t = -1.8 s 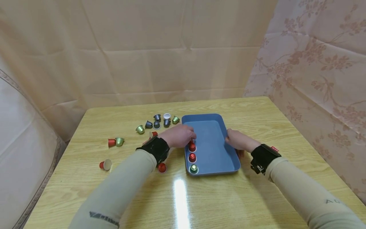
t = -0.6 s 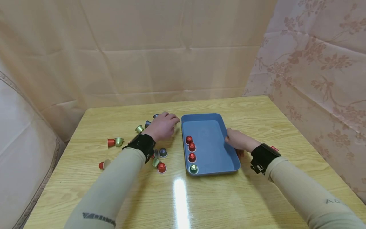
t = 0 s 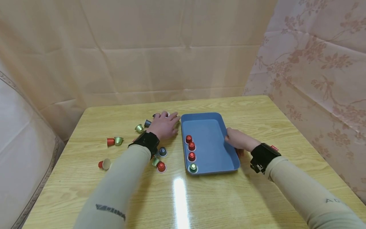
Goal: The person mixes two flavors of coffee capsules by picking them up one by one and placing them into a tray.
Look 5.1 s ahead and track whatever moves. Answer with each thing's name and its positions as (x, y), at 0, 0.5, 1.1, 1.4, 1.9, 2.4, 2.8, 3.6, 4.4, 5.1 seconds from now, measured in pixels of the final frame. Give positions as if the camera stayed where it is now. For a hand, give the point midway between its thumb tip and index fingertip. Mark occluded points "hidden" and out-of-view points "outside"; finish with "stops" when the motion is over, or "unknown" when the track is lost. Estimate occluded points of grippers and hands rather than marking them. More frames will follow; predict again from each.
blue plastic tray: (209, 142) (209, 142) (209, 142) (209, 142) (209, 142) (209, 142) (209, 142) (209, 142) (205, 143) (201, 145)
green coffee capsule: hidden hidden hidden hidden hidden (174, 131) (173, 132) (178, 123) (186, 130) (180, 132)
left hand: (179, 123) (177, 125) (176, 126) (176, 126) (175, 129) (175, 131) (173, 131) (181, 125) (188, 131) (180, 132)
right hand: (227, 135) (226, 135) (227, 135) (227, 135) (227, 135) (226, 135) (227, 135) (227, 135) (222, 137) (218, 138)

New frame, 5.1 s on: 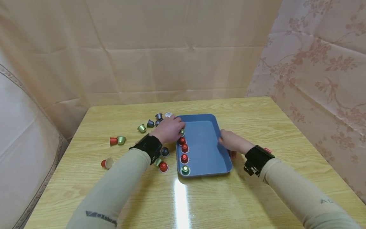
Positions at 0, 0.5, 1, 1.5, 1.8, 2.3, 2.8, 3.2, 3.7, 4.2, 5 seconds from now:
left hand: (183, 132) (182, 130) (174, 120) (172, 120) (173, 122) (173, 124) (172, 128) (173, 129) (172, 123) (175, 120) (189, 123)

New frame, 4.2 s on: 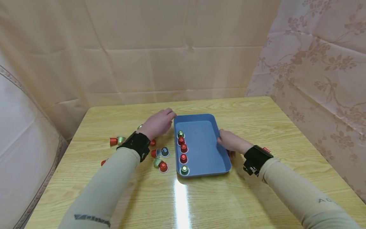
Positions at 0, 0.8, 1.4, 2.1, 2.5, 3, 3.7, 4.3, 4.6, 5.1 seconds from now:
red coffee capsule: hidden hidden (190, 131) (193, 142) (192, 146) stops
left hand: (175, 121) (189, 123) (193, 132) (195, 143) (195, 146) (195, 147) (189, 135) (168, 118) (163, 117) (164, 118)

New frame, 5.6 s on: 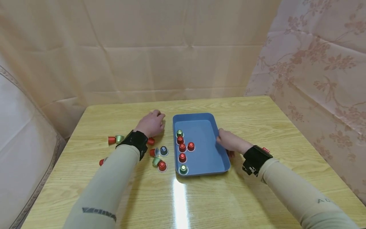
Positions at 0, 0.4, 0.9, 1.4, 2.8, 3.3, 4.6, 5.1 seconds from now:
dark blue coffee capsule: hidden hidden hidden hidden hidden hidden (189, 144) (194, 155)
left hand: (165, 119) (168, 121) (167, 123) (168, 125) (170, 130) (169, 127) (190, 145) (195, 156)

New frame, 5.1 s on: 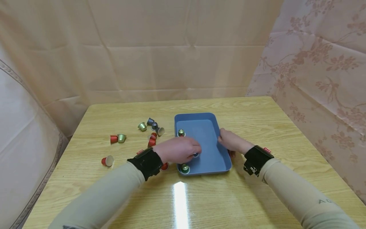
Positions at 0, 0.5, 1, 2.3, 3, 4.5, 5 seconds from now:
dark blue coffee capsule: (160, 131) (160, 131) (160, 131) (160, 131) (163, 133) (170, 124) (172, 123)
left hand: (196, 155) (197, 157) (196, 156) (164, 127) (165, 134) (174, 124) (174, 126)

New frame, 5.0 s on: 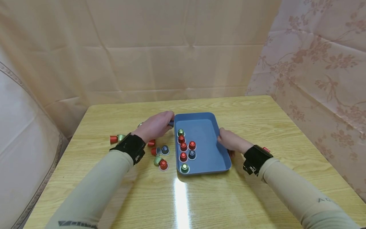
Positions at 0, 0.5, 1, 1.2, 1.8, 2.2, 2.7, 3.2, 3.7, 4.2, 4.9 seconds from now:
dark blue coffee capsule: (171, 123) (179, 127) (188, 130) (190, 131) (190, 135) stops
left hand: (174, 126) (181, 129) (189, 131) (190, 133) (192, 136) (191, 137) (191, 137) (188, 134) (167, 119) (157, 120) (157, 123)

